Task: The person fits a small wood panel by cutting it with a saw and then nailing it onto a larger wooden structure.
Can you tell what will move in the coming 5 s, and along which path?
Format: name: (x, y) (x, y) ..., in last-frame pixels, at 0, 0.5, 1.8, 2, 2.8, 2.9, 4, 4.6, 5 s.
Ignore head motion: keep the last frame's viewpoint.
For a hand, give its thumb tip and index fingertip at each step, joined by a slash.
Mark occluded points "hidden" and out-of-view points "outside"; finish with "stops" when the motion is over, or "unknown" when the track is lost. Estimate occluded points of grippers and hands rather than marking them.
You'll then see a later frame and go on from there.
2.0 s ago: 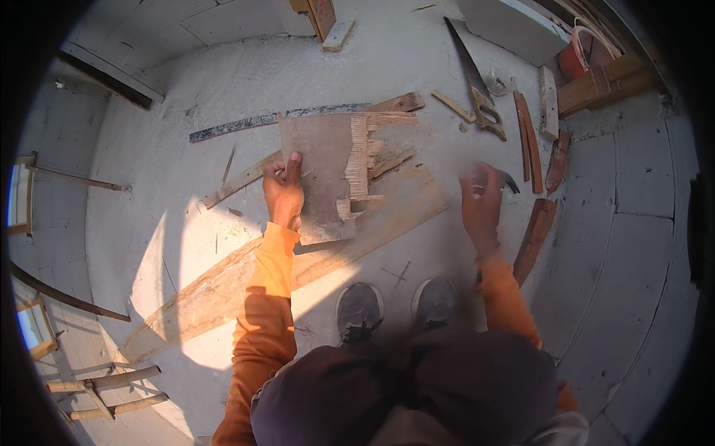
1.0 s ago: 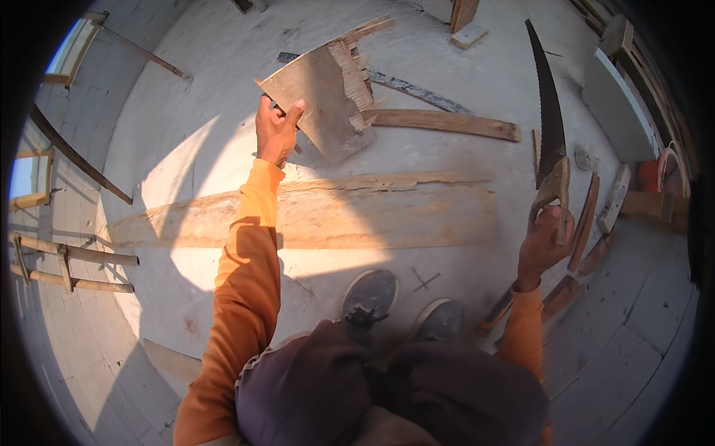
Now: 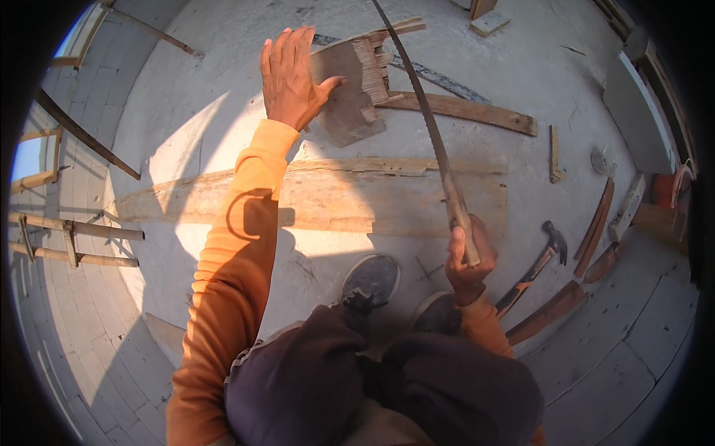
small plywood panel with ragged edge: (346, 89) (354, 80) (350, 86) (347, 90) (353, 90) (357, 90) (360, 95) (357, 104) (355, 100)
hand saw with wooden handle: (439, 151) (467, 152) (420, 151) (414, 156) (413, 158) (418, 135) (421, 116) (414, 110) (414, 137)
left hand: (342, 71)/(314, 34) (345, 71)/(351, 32) (347, 68)/(362, 26) (344, 69)/(359, 28) (348, 71)/(356, 22) (348, 73)/(356, 24) (359, 89)/(359, 44) stops
right hand: (453, 227)/(461, 217) (464, 229)/(480, 204) (430, 221)/(442, 199) (427, 226)/(439, 203) (429, 212)/(440, 190) (427, 195)/(438, 173) (425, 178)/(438, 155) (435, 166)/(445, 145) (432, 206)/(444, 184)

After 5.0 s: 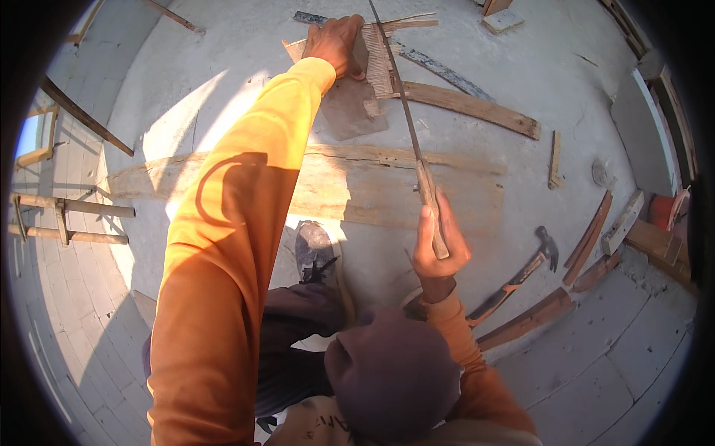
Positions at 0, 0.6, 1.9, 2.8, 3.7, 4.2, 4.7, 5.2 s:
small plywood panel with ragged edge: (354, 86) (362, 88) (361, 93) (377, 100) (350, 95) stops
hand saw with wooden handle: (412, 134) (411, 77) (425, 146) (437, 108) (414, 146) (416, 172) (420, 175) (437, 167)
left hand: (358, 73)/(362, 29) (363, 70)/(363, 28) (366, 77)/(376, 33) (383, 85)/(403, 43) (353, 76)/(354, 32) (351, 73)/(352, 26) (358, 78)/(363, 30) (357, 75)/(358, 33)
right hand: (425, 203)/(440, 181) (422, 129)/(434, 110) (434, 206)/(448, 184) (447, 160)/(458, 146) (426, 215)/(440, 195) (433, 231)/(445, 210) (432, 230)/(445, 209) (444, 225)/(454, 207)

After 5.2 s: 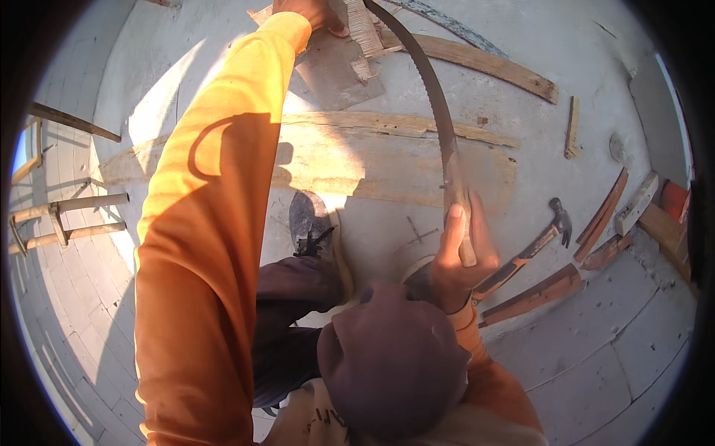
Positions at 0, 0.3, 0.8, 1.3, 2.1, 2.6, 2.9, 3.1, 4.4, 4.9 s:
small plywood panel with ragged edge: (338, 54) (338, 49) (348, 51) (339, 52) (345, 57) (347, 52) (351, 21) (360, 7) (427, 235) (420, 237)
hand saw with wooden handle: (445, 128) (418, 128) (439, 133) (422, 123) (424, 139) (427, 133) (487, 158) (533, 149) stops
left hand: (347, 26)/outside (337, 28)/outside (345, 30)/outside (350, 30)/outside (350, 30)/outside (350, 30)/outside outside outside (413, 194)/(396, 159) (401, 186)/(374, 157)
right hand: (453, 196)/(465, 176) (443, 186)/(454, 167) (458, 209)/(470, 187) (440, 180)/(454, 157) (434, 171)/(446, 152) (439, 188)/(451, 171) (479, 223)/(502, 208) (486, 206)/(514, 192) (537, 271)/(527, 263) (481, 257)/(464, 246)

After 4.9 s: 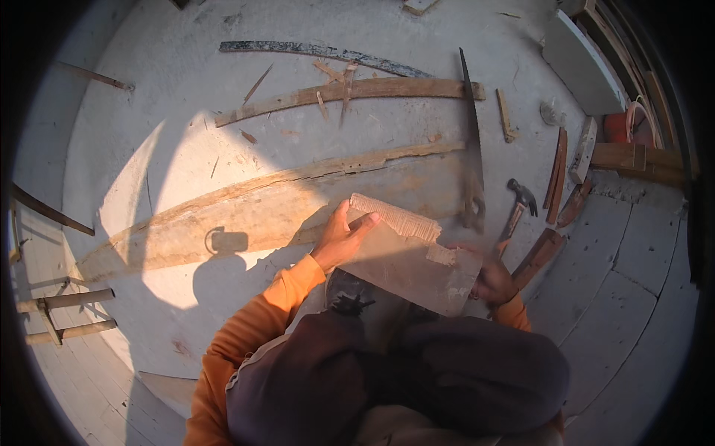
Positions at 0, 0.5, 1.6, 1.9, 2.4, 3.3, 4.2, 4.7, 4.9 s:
small plywood panel with ragged edge: (408, 254) (389, 223) (398, 198) (395, 197) (401, 190) (411, 189) (408, 192) (407, 189) (409, 184)
hand saw with wooden handle: (473, 145) (472, 147) (519, 144) stops
left hand: (377, 216)/(344, 201) (349, 191)/(313, 191) (338, 169)/(333, 170) (335, 185)/(337, 183) (350, 184)/(349, 178) (361, 216)/(375, 212) (361, 212)/(348, 196) (356, 210)/(348, 197) (357, 208)/(350, 195)
right hand: (465, 249)/(447, 247) (473, 208)/(477, 200) (475, 208)/(462, 209) (475, 205)/(456, 206) (443, 210)/(438, 203) (490, 210)/(477, 207) (460, 199)/(468, 188) (460, 190)/(468, 176) (461, 186)/(469, 173)

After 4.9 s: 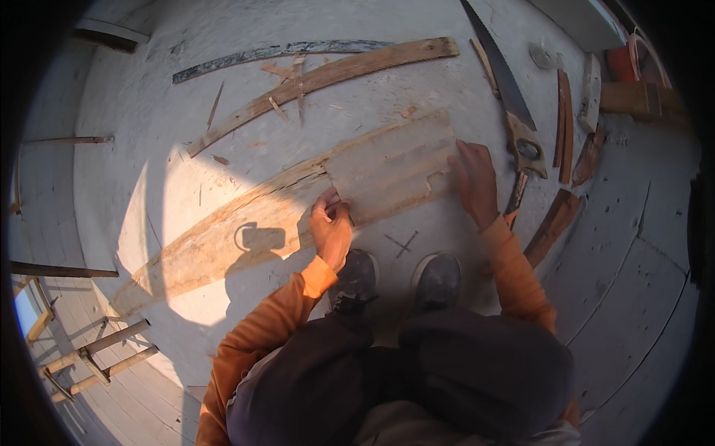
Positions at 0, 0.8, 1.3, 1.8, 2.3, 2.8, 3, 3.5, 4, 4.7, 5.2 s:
small plywood panel with ragged edge: (393, 167) (391, 169) (392, 169) (393, 169) (410, 168) (409, 152) (419, 136) (401, 130) (381, 166) (377, 179) (308, 189)
left hand: (343, 204)/(335, 190) (348, 180)/(330, 147) (351, 178)/(328, 149) (352, 177)/(327, 153) (375, 220)/(373, 205) (385, 223)/(375, 208) (383, 217)/(376, 209) (365, 199)/(370, 191) (323, 187)/(329, 180) (307, 189)/(307, 177) (262, 208)/(233, 196)
right hand: (453, 159)/(460, 142) (458, 147)/(458, 139) (459, 148)/(460, 141) (461, 152)/(462, 142) (471, 163)/(481, 157) (435, 195)/(436, 178) (440, 190)/(445, 175) (441, 204)/(453, 187) (436, 189)/(423, 179) (460, 136)/(458, 129) (516, 148)/(526, 142)

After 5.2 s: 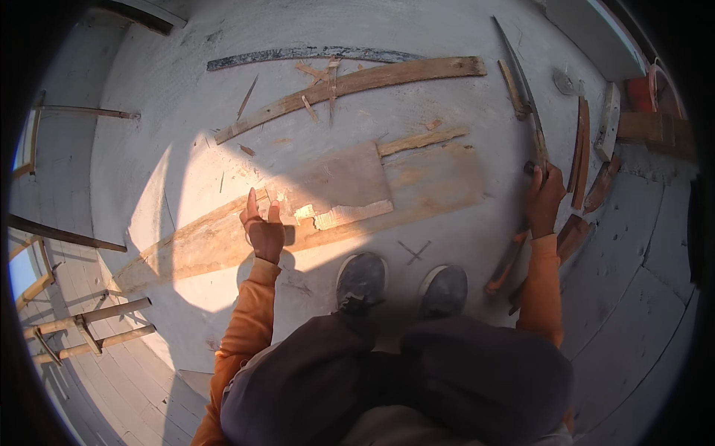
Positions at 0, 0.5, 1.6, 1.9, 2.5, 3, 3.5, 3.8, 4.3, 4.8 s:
small plywood panel with ragged edge: (330, 190) (338, 183) (315, 209) (317, 209) (319, 206) (316, 207) (317, 204) (315, 202) (310, 207) (338, 206)
hand saw with wooden handle: (533, 117) (440, 146) (355, 199) (357, 204) (352, 197) (353, 204) (344, 196) (357, 202) (503, 127) (518, 105)
left hand: (283, 202)/(256, 187) (373, 207)/(337, 139) (303, 178)/(300, 159) (304, 180)/(300, 159) (306, 179)/(302, 159) (303, 178)/(297, 163) (300, 175)/(295, 166) (299, 173)/(294, 165) (331, 199)/(292, 168) (365, 233)/(353, 171)
right hand: (533, 170)/(543, 165) (466, 238)/(473, 228) (411, 247)/(413, 229) (416, 253)/(418, 236) (410, 240)/(409, 224) (407, 243)/(405, 225) (400, 245)/(398, 226) (413, 249)/(412, 229) (506, 197)/(516, 181) (492, 164)/(506, 144)

